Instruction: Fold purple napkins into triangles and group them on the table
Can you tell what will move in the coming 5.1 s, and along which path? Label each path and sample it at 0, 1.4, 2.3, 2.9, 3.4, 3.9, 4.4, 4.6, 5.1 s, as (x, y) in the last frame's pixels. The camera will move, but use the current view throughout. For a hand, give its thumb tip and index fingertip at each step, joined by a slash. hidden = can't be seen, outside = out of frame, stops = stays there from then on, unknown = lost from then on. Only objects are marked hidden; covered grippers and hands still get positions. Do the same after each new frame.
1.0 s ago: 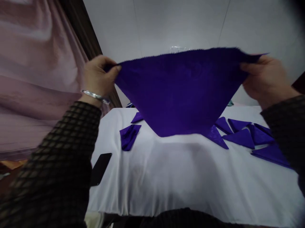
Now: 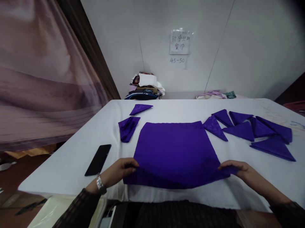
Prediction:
purple satin napkin: (175, 154) (172, 138) stops
left hand: (135, 170)/(138, 169) (145, 128)/(142, 126) (142, 126)/(140, 130) (141, 125)/(139, 129) (161, 140)/(158, 133) (158, 141)/(152, 134) (152, 132)/(145, 128) (151, 134)/(143, 129) unknown
right hand: (226, 169)/(221, 169) (200, 127)/(201, 123) (198, 124)/(198, 120) (197, 125)/(197, 122) (174, 137)/(174, 130) (192, 141)/(192, 133) (188, 146)/(188, 136) (190, 146)/(188, 137) (184, 152)/(183, 142)

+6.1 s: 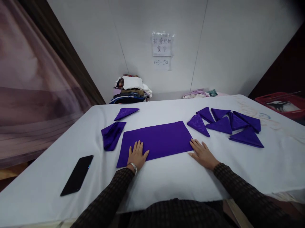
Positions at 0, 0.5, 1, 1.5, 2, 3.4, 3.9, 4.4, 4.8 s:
right hand: (191, 153)/(189, 142) (190, 154)/(190, 143) (192, 155)/(190, 143) (169, 153)/(169, 141) (182, 142)/(182, 134) (171, 127)/(173, 122) (170, 146)/(169, 136) (181, 142)/(182, 134) (182, 142)/(183, 134)

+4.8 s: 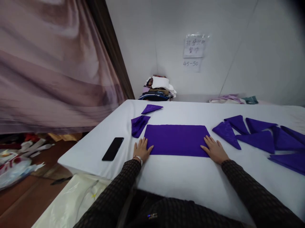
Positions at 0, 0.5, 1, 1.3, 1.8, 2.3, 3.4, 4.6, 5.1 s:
left hand: (152, 146)/(147, 139) (153, 140)/(151, 135) (159, 132)/(153, 128) (159, 132)/(152, 128) (161, 133)/(156, 128) (163, 133)/(157, 128) (158, 147)/(158, 138) (162, 162)/(160, 150) (143, 155)/(147, 149)
right hand: (202, 146)/(203, 138) (186, 149)/(187, 139) (176, 157)/(176, 146) (177, 157)/(176, 146) (171, 151)/(171, 140) (183, 132)/(184, 127) (200, 160)/(199, 148) (201, 165)/(200, 152) (209, 165)/(209, 153)

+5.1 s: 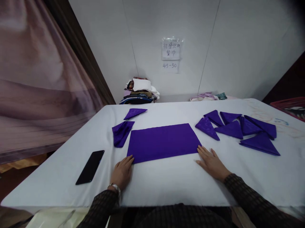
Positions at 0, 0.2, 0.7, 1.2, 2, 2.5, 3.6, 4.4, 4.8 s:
purple satin napkin: (162, 142) (162, 141) (165, 149) (175, 150) (181, 146) (181, 146) (182, 143) stops
left hand: (130, 166)/(134, 158) (128, 163)/(133, 158) (148, 176)/(155, 172) (160, 135)/(164, 144) (166, 138)/(164, 142) (166, 138)/(166, 141) (181, 156)/(180, 146) (176, 149)/(176, 141) (173, 148)/(171, 139)
right hand: (197, 161)/(196, 150) (188, 163)/(186, 150) (150, 185)/(148, 165) (191, 149)/(187, 150) (196, 143)/(195, 140) (198, 145)/(196, 139) (182, 151)/(183, 141) (181, 154)/(181, 141) (177, 170)/(176, 153)

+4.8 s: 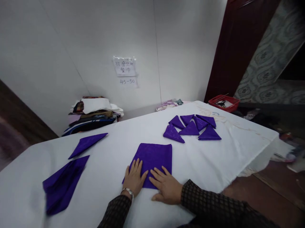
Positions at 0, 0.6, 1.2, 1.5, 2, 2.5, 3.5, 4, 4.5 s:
left hand: (146, 172)/(142, 161) (129, 162)/(123, 156) (131, 158)/(127, 152) (142, 164)/(142, 155) (146, 168)/(145, 157) (146, 168)/(145, 157) (154, 182)/(151, 167) (153, 180)/(150, 165) (140, 168)/(136, 161)
right hand: (153, 201)/(149, 178) (153, 203)/(148, 177) (153, 200)/(149, 177) (153, 201)/(149, 177) (152, 196)/(148, 175) (159, 154)/(160, 145) (159, 180)/(158, 164) (161, 179)/(158, 164) (171, 147)/(172, 146)

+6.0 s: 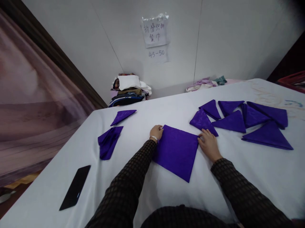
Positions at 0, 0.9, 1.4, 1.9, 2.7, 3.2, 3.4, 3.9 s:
purple satin napkin: (176, 150) (176, 150) (177, 150) (172, 146) (170, 155) (158, 159) (159, 164) (162, 173)
left hand: (162, 129)/(162, 127) (188, 172)/(188, 156) (189, 183)/(187, 178) (156, 169)/(159, 171) (180, 184)/(185, 180) (142, 188)/(146, 183) (141, 192)/(144, 189) (145, 204)/(152, 197)
right hand: (199, 138)/(198, 137) (200, 138)/(199, 138) (203, 140)/(200, 137) (199, 157)/(193, 151) (198, 179)/(188, 169) (190, 168)/(177, 162) (190, 172)/(181, 173) (180, 168)/(173, 166)

